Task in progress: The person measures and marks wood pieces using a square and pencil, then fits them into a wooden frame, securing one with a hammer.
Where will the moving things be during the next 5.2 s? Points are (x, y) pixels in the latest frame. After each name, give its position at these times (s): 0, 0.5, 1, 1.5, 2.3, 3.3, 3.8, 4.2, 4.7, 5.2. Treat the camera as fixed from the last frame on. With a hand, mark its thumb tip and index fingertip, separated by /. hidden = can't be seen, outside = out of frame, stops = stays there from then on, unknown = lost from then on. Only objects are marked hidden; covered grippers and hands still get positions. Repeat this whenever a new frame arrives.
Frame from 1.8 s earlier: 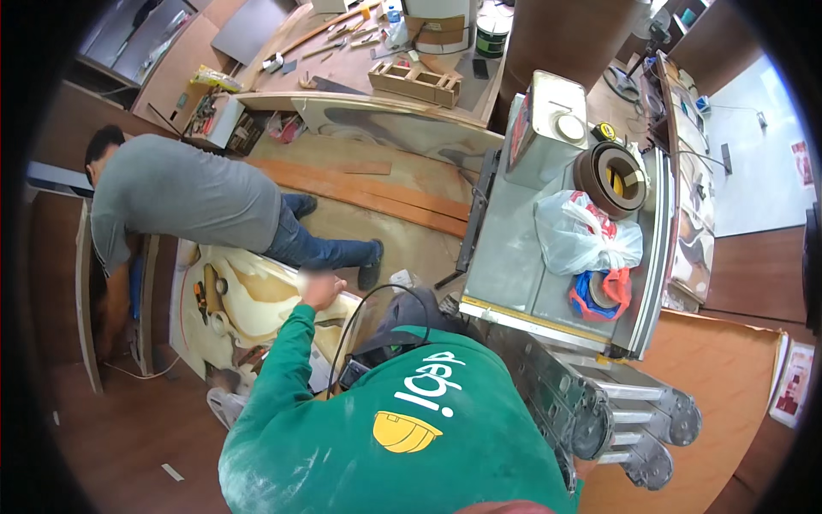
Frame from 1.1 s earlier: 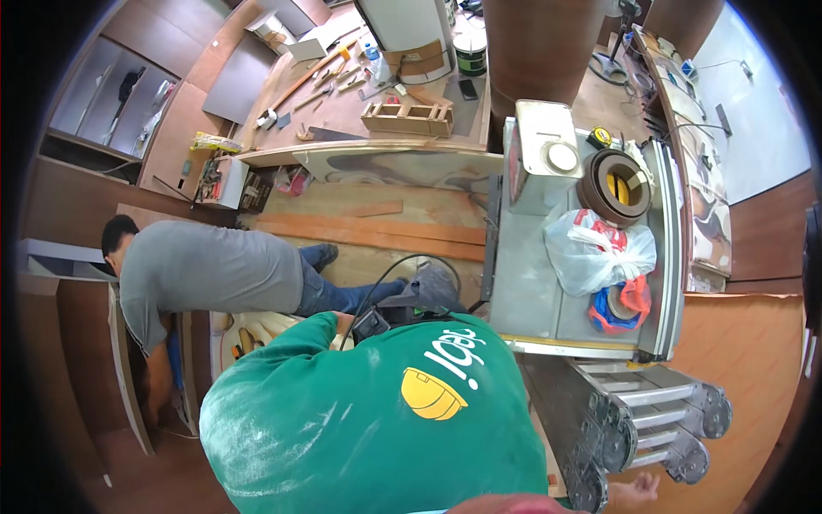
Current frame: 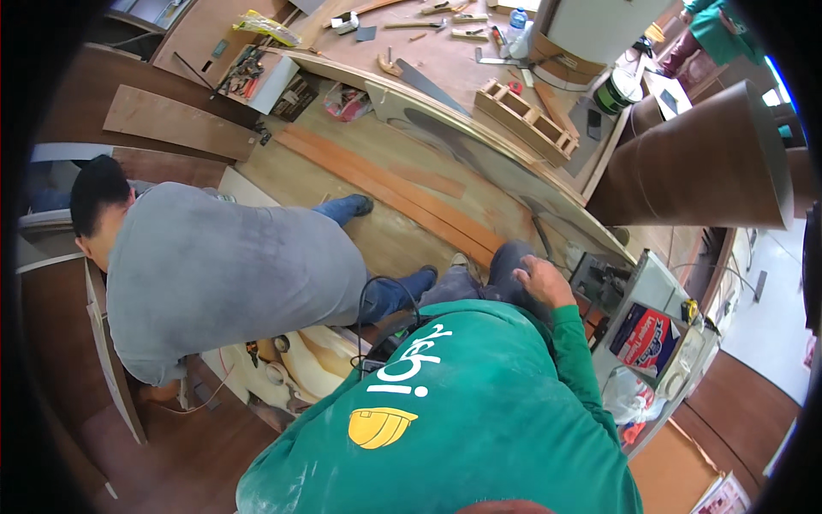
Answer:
left hand: (405, 301)/(409, 306) (392, 286)/(396, 291) (380, 216)/(386, 221) (353, 149)/(355, 158) (339, 62)/(339, 68) (299, 65)/(302, 71) (317, 70)/(318, 77) (327, 62)/(329, 69) (323, 72)/(324, 76) (364, 69)/(371, 68)
right hand: (517, 275)/(527, 268) (511, 218)/(509, 221) (558, 200)/(556, 206) (532, 183)/(530, 189) (410, 175)/(408, 182) outside outside outside outside (379, 93)/(365, 91)

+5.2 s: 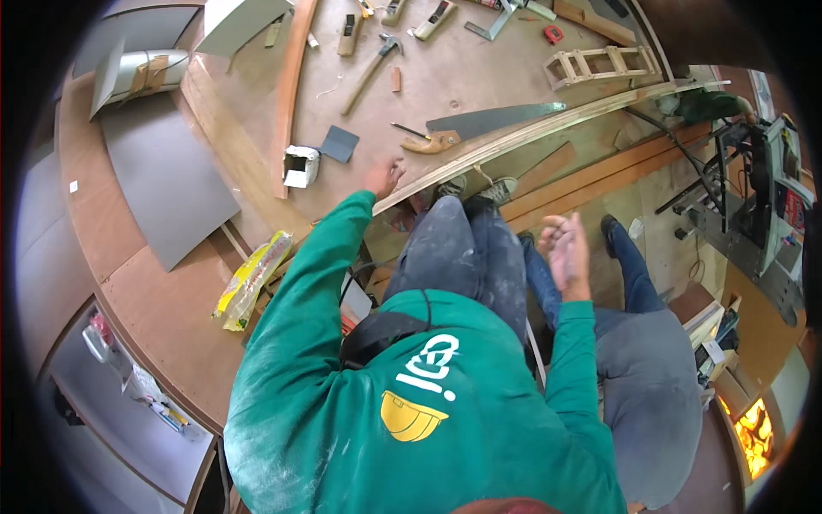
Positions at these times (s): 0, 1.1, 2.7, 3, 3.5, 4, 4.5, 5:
hand saw with wooden handle: (479, 123) (522, 143) (575, 227) (551, 254) (531, 239) (514, 182) (516, 173) (514, 189)
black pencil with yellow end: (410, 130) (410, 130) (499, 56) (493, 64) stops
small reddish wood piece: (396, 80) (396, 80) (396, 80) (396, 80) (476, 98) (546, 124) stops
left hand: (405, 170)/(398, 157) (479, 161)/(473, 164) (495, 61)/(495, 49) (448, 81)/(463, 72) (448, 77)/(451, 71) (557, 119)/(561, 116) (560, 117)/(565, 112) (549, 115)/(552, 110)
right hand: (579, 215)/(549, 222) (467, 199)/(458, 195) (526, 228)/(531, 231) (500, 242)/(505, 245) (481, 236)/(479, 238) (463, 194)/(479, 201) (463, 192)/(479, 197) (462, 207)/(476, 209)

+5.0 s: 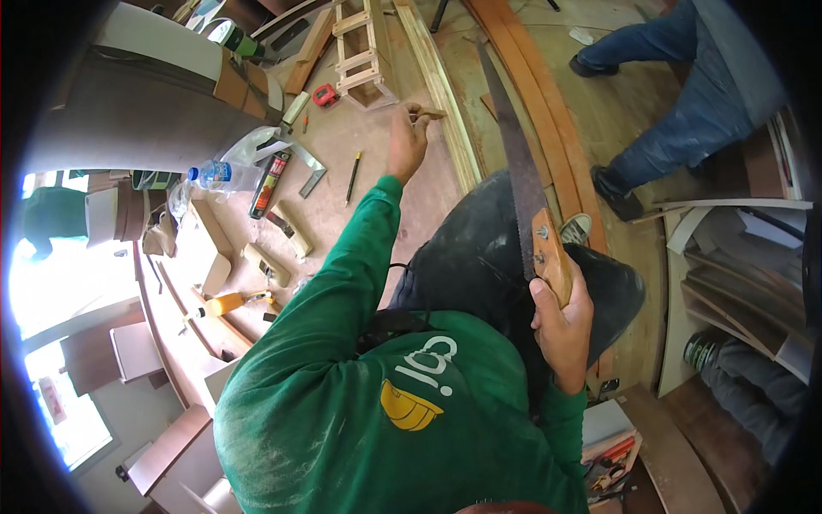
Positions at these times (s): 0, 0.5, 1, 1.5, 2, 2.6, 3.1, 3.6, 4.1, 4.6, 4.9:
hand saw with wooden handle: (527, 188) (526, 209) (542, 202) (526, 189) (527, 180) (440, 149) (450, 148) stops
small reddish wood piece: (429, 113) (454, 134) (452, 123) (456, 130) (445, 126) (370, 114) (345, 117) (345, 113) (349, 111) stops
left hand: (429, 116)/(423, 111) (457, 129)/(456, 118) (454, 117)/(445, 119) (456, 127)/(447, 112) (443, 120)/(430, 108) (359, 109)/(354, 106) (338, 118)/(330, 117) (339, 119)/(328, 119) (345, 116)/(332, 107) (360, 112)/(343, 104) (365, 115)/(351, 108)
right hand: (539, 281)/(548, 255) (536, 303)/(548, 273) (544, 296)/(555, 266) (536, 275)/(549, 246) (545, 269)/(553, 245) (471, 192)/(469, 193) (496, 206)/(503, 203) (503, 205)/(522, 198) stops

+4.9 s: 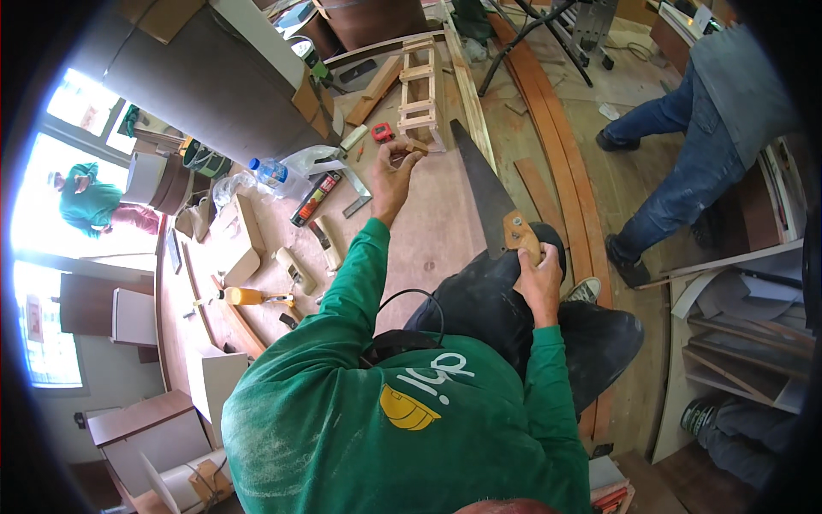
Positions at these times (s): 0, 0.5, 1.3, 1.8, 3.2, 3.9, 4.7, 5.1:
hand saw with wooden handle: (489, 197) (491, 196) (490, 195) (489, 195) (514, 187) (465, 184) (460, 177) (460, 177)
black pencil with yellow end: (397, 206) (397, 206) (397, 206) (397, 206) (397, 206) (397, 206) (480, 232) (493, 248)
small reddish wood piece: (414, 144) (418, 154) (419, 158) (420, 158) (478, 151) hidden hidden hidden
metal try square: (361, 185) (361, 185) (361, 185) (361, 185) (361, 185) (361, 185) (361, 185) (381, 201)
left hand: (418, 154)/(407, 146) (427, 158)/(413, 140) (431, 160)/(421, 143) (434, 161)/(423, 144) (473, 136)/(471, 142) (386, 219)/(380, 218) (403, 221)/(390, 207) (393, 224)/(380, 219)
right hand: (524, 249)/(538, 246) (523, 249)/(538, 246) (523, 248)/(537, 247) (523, 248)/(537, 247) (517, 241)/(535, 227) (468, 238)/(480, 234) (468, 210)/(461, 214) (483, 224)/(476, 228)

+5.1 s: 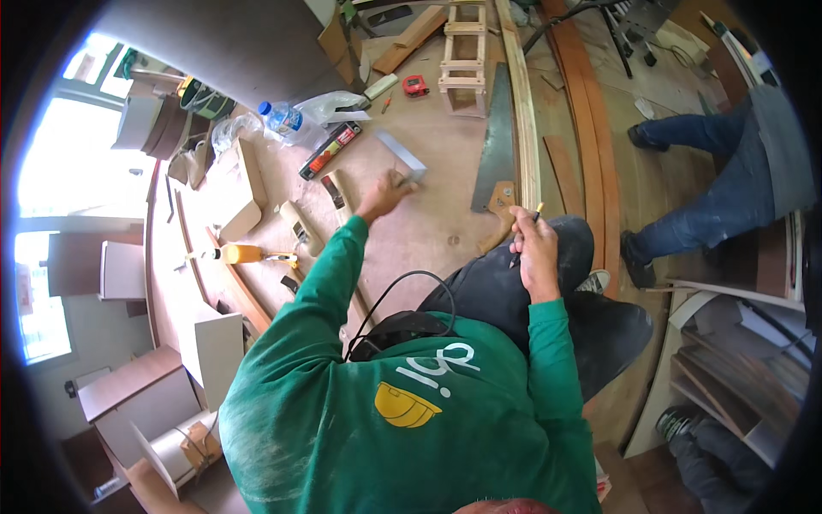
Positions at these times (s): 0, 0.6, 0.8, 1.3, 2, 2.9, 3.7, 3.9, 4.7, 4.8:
black pencil with yellow end: (527, 234) (634, 325) (625, 358) (626, 373) (627, 392) (618, 398) (639, 347) (634, 345) (598, 372) (599, 376)
small reddish wood piece: hidden (562, 238) (598, 258) (612, 270) (617, 271) (606, 292) (605, 295) (610, 288) (591, 270) (590, 262)
metal try square: (410, 159) (660, 280) (652, 312) (602, 350) (603, 340) (603, 340) (603, 340) (603, 340) (581, 341) (584, 342)
left hand: (419, 186)/(404, 178) (583, 216)/(589, 223) (607, 242)/(608, 230) (608, 280)/(620, 268) (598, 278)/(612, 278) (592, 294)/(604, 293) (596, 305)/(610, 291) (596, 300)/(610, 281) (596, 256)/(599, 259) (593, 251)/(595, 252)
right hand: (525, 210)/(514, 211) (635, 297)/(638, 290) (631, 338)/(625, 332) (590, 371)/(596, 369) (641, 372)/(630, 360) (642, 398)/(627, 368) (638, 333)/(638, 322) (635, 326)/(636, 316) (584, 364)/(595, 365) (585, 368)/(592, 371)

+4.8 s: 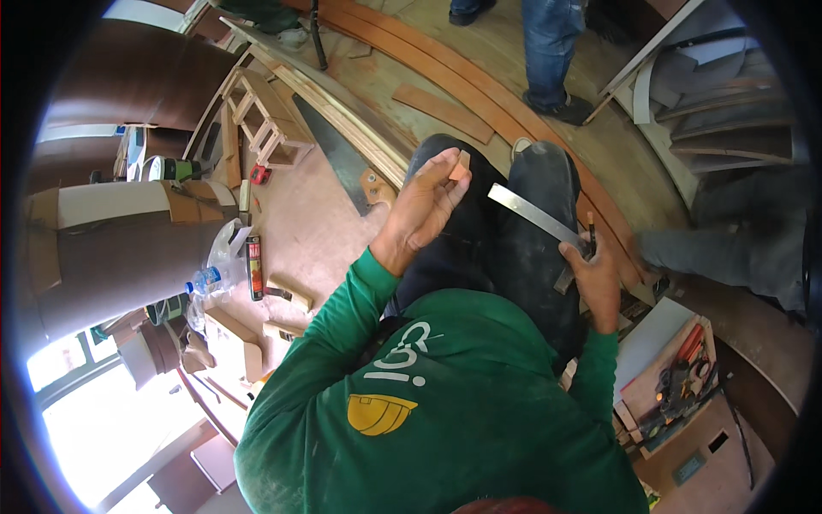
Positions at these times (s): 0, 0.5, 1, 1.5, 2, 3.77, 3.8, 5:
black pencil with yellow end: (592, 238) (617, 225) (558, 186) (543, 183) (593, 177) (581, 182) (583, 181) (583, 192)
small reddish wood piece: (459, 166) (488, 173) (493, 175) (492, 177) (486, 183) (522, 190) stops
metal try square: (548, 224) (576, 175) (502, 162) (493, 157) (527, 153) (521, 153) (522, 153) (534, 147)
left hand: (447, 156)/(455, 152) (484, 165)/(488, 157) (491, 169)/(483, 152) (492, 170)/(481, 151) (501, 178)/(500, 159) (516, 172)/(527, 178) (516, 171)/(525, 176) (503, 195)/(503, 185)
right hand: (565, 246)/(581, 239) (579, 219)/(576, 201) (526, 193)/(527, 192) (517, 188)/(520, 190) (566, 174)/(558, 172) (554, 182)/(542, 179) (554, 183)/(543, 180) (556, 189)/(547, 189)

